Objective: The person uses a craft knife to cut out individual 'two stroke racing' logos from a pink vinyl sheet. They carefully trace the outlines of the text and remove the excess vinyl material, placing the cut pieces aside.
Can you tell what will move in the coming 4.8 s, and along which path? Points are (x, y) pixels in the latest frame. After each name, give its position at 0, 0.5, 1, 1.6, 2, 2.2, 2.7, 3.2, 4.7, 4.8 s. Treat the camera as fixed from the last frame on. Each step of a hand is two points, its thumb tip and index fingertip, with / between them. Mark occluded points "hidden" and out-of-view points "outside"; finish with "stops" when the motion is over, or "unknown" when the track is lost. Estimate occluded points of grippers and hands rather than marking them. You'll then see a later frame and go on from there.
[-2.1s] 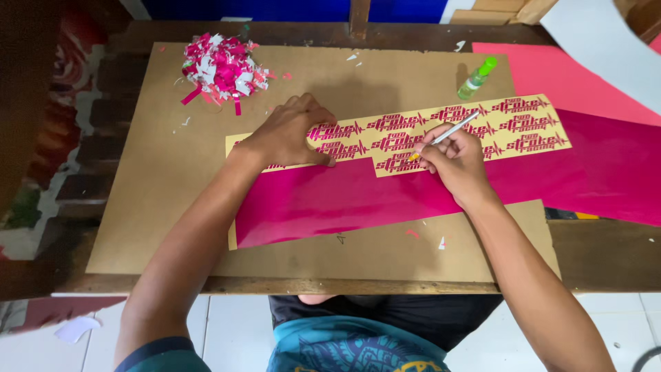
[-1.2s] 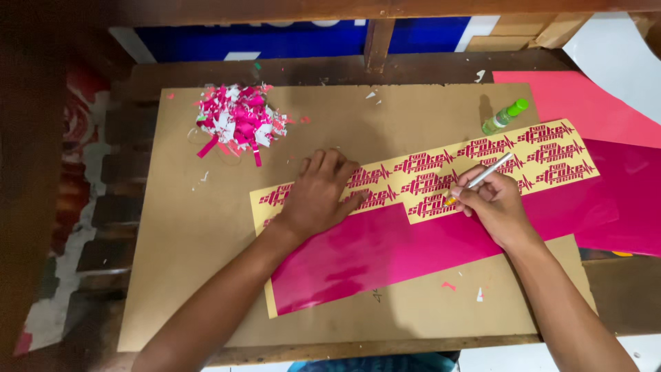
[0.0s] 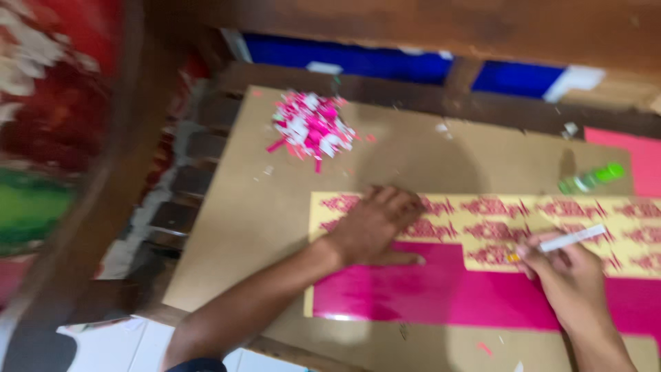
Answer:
silver craft knife: (560, 242) (563, 240) (532, 231) (531, 229) (525, 230) (521, 232) (532, 227) (539, 229) (529, 224) (517, 222)
strip of excess pink vinyl: hidden hidden hidden hidden (472, 248) (466, 252) (466, 251) (458, 249) (450, 252) (449, 251)
left hand: (422, 262)/(425, 210) (432, 255)/(426, 205) (442, 251)/(461, 248) (453, 262)/(462, 259) (456, 259)/(467, 256) (460, 279)/(474, 267) (474, 306)/(473, 270) (460, 301)/(467, 265) (449, 296)/(437, 268) (448, 296)/(436, 268)
right hand: (519, 249)/(523, 248) (525, 247)/(526, 245) (499, 243)/(505, 231) (499, 242)/(504, 234) (495, 244)/(499, 236) (495, 244)/(502, 236) (500, 240)/(507, 231) (505, 235)/(514, 230) (500, 233)/(508, 227) (489, 235)/(497, 226)

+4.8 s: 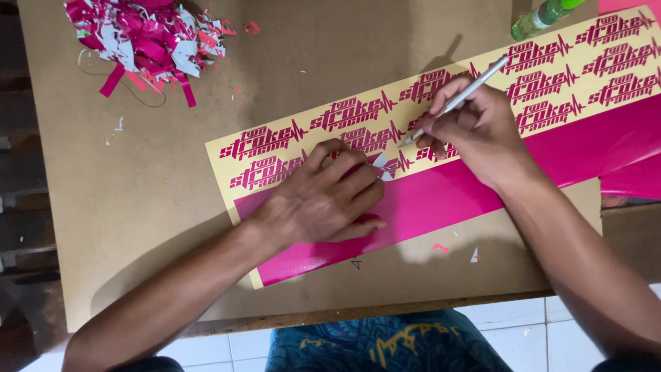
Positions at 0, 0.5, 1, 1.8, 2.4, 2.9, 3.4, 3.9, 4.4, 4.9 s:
silver craft knife: (456, 100) (457, 122) (454, 123) (438, 131) (451, 122) (448, 125) (444, 132) (444, 131) (450, 126) (456, 121)
right hand: (426, 125)/(434, 112) (418, 141)/(430, 133) (414, 142)/(427, 136) (404, 149)/(411, 142) (415, 142)/(423, 133) (410, 142)/(421, 140) (404, 150)/(418, 148) (405, 147)/(420, 145) (411, 142)/(424, 139) (416, 140)/(430, 137)

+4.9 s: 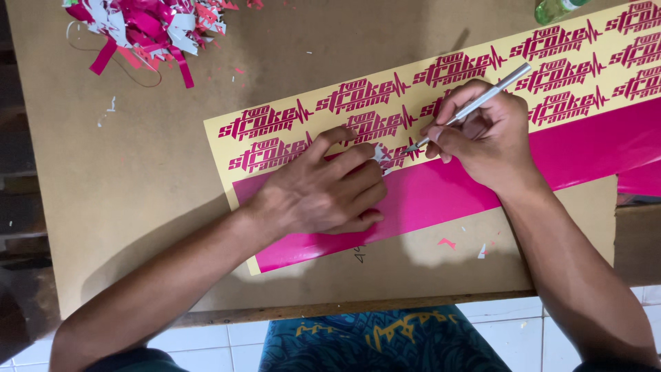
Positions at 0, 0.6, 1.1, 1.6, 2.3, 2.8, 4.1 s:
silver craft knife: (472, 106) (469, 105) (474, 105) (471, 115) (464, 119) (461, 120) (458, 116)
left hand: (388, 203)/(370, 184) (379, 213)/(362, 184) (370, 228)/(365, 187) (373, 229)/(363, 188) (374, 229)/(362, 186) (374, 226)/(361, 186) (374, 223)/(358, 187)
right hand: (427, 126)/(443, 124) (427, 128)/(441, 121) (436, 130)/(444, 120) (422, 135)/(439, 128) (424, 138)/(433, 135) (423, 145)/(431, 136) (415, 129)/(429, 127)

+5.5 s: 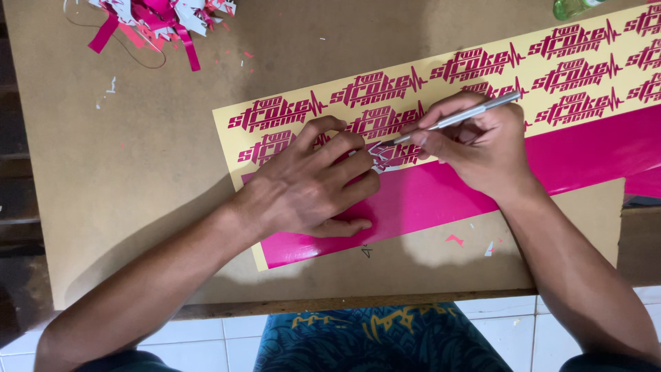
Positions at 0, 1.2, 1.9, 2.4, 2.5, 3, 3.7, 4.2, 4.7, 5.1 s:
silver craft knife: (454, 119) (464, 120) (465, 120) (467, 118) (467, 117) (463, 117) (472, 118) (466, 123) stops
right hand: (413, 135)/(420, 126) (419, 137)/(426, 128) (419, 136)/(434, 133) (423, 133)/(435, 132) (421, 135)/(434, 132) (420, 138)/(434, 133) (421, 131)/(440, 129) (417, 142)/(431, 137) (419, 143)/(428, 137) (420, 138)/(432, 133)

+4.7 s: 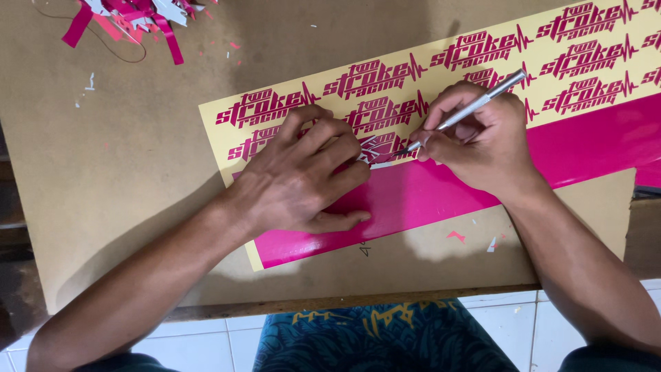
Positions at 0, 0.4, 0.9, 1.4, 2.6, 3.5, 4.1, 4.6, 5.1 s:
silver craft knife: (465, 113) (468, 110) (466, 114) (467, 102) (458, 102) (459, 110) (447, 128) (435, 125) (459, 115)
left hand: (377, 207)/(354, 171) (378, 208)/(352, 171) (371, 208)/(340, 172) (371, 209)/(337, 176) (371, 209)/(333, 177) (372, 210)/(342, 170) (373, 208)/(343, 171) (374, 208)/(339, 175) (370, 205)/(337, 172)
right hand: (418, 135)/(428, 129) (420, 129)/(432, 124) (418, 129)/(428, 127) (416, 119)/(430, 115) (414, 120)/(428, 120) (410, 126)/(422, 125) (396, 142)/(410, 134) (393, 141)/(401, 134) (407, 133)/(424, 132)

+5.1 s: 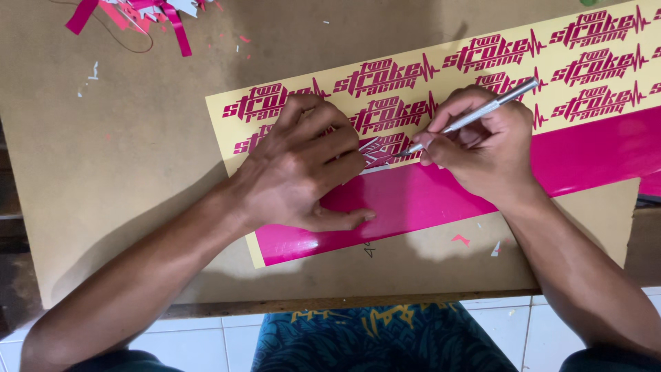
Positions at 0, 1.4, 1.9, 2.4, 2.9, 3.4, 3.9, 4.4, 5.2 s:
silver craft knife: (470, 117) (463, 119) (516, 109) (463, 120) stops
strip of excess pink vinyl: (372, 155) (367, 158) (363, 158) (359, 160) (354, 161) stops
left hand: (379, 204)/(346, 171) (379, 201)/(337, 173) (374, 204)/(335, 171) (372, 202)/(329, 177) (366, 196)/(325, 170) (366, 198)/(323, 171) (365, 193)/(324, 168) stops
right hand: (416, 133)/(434, 132) (410, 137)/(424, 135) (454, 125)/(470, 119) (426, 135)/(433, 128) (421, 136)/(430, 128) (419, 135)/(428, 127) (424, 138)/(430, 129) (419, 137)/(429, 131) (417, 137)/(428, 129)

